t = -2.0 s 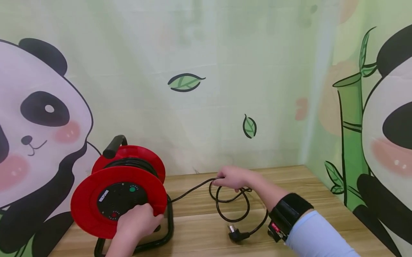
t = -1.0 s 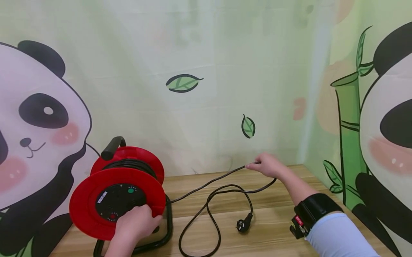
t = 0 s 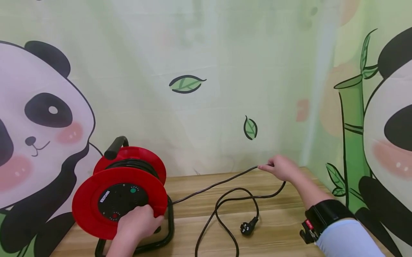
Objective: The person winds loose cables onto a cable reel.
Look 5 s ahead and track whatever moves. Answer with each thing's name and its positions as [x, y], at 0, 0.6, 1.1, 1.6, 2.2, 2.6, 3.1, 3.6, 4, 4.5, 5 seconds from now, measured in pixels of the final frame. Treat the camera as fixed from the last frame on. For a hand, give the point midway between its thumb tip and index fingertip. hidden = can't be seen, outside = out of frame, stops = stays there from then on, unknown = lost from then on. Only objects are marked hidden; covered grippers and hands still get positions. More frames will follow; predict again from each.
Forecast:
black power cable with plug: [234, 189] [233, 189] [226, 191] [222, 195] [214, 202] [210, 204] [206, 207] [202, 210] [207, 216] [202, 219] [203, 220]
left hand: [159, 216] [155, 221] [147, 227] [137, 230] [121, 227] [113, 224] [101, 221] unknown
right hand: [259, 167] [255, 168] [246, 169] [237, 170] [227, 172] [220, 173] [210, 175] [201, 176] [193, 178] [188, 181] [189, 182]

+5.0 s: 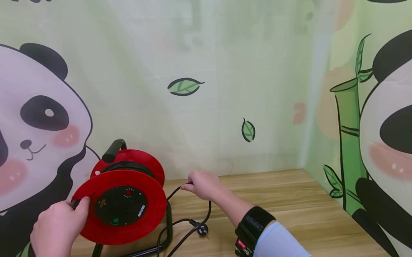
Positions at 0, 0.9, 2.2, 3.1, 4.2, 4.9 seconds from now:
black power cable with plug: [202, 223] [220, 210] [240, 173] [245, 173] [240, 174] [236, 176]
left hand: [92, 203] [91, 205] [90, 206] [91, 205] [87, 185] [103, 183]
right hand: [188, 184] [211, 180] [244, 174] [254, 173] [249, 176] [242, 177]

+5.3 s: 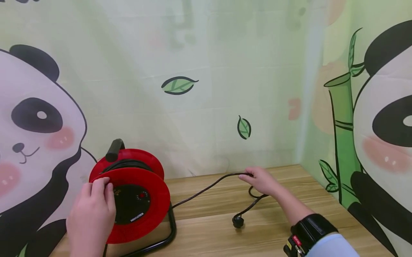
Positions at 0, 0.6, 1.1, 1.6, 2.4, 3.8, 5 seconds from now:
black power cable with plug: [232, 174] [229, 176] [224, 177] [215, 181] [215, 208] [203, 214] [230, 185]
left hand: [115, 179] [129, 173] [145, 172] [161, 175] [170, 192] [164, 218] [162, 218]
right hand: [239, 175] [235, 176] [230, 177] [222, 180] [206, 186] [188, 196] [237, 181]

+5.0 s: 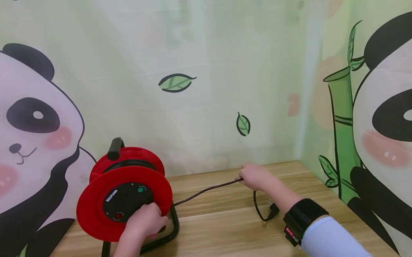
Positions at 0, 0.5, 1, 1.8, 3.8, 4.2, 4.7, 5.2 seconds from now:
black power cable with plug: [229, 183] [240, 177] [241, 170] [250, 170] [232, 190] [227, 192] [219, 197] [209, 205]
left hand: [162, 216] [162, 216] [163, 216] [162, 216] [124, 231] [115, 229] [101, 225] [96, 211]
right hand: [237, 178] [247, 173] [245, 168] [255, 164] [222, 173] [215, 173] [205, 177] [194, 183]

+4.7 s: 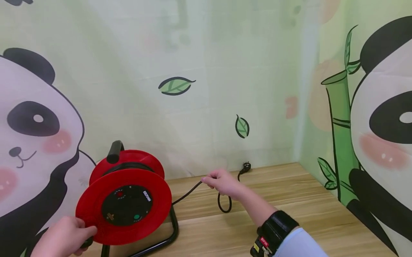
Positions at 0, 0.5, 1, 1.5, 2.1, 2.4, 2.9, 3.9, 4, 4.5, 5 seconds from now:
black power cable with plug: [219, 199] [208, 208] [205, 217] [204, 218] [194, 199] [203, 192] [217, 188] [219, 185] [219, 186] [211, 186] [203, 188]
left hand: [100, 228] [95, 214] [94, 195] [99, 192] [100, 192] [100, 192] [98, 193] [102, 180] [104, 179] [122, 175] [137, 173]
right hand: [204, 179] [194, 185] [183, 193] [179, 195] [197, 200] [215, 190] [230, 181] [225, 179] [224, 180] [214, 182] [206, 184]

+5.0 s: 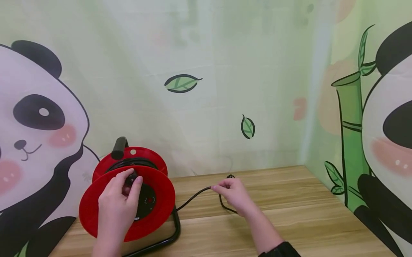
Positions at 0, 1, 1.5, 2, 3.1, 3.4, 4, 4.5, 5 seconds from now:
black power cable with plug: [207, 188] [186, 195] [183, 199] [194, 196] [236, 186] [237, 187] [234, 188] [228, 190] [218, 193]
left hand: [142, 171] [170, 182] [174, 186] [174, 187] [175, 190] [175, 190] [177, 192] [173, 207] [167, 221]
right hand: [210, 184] [187, 192] [185, 195] [202, 196] [259, 177] [264, 177] [259, 176] [251, 178] [239, 182]

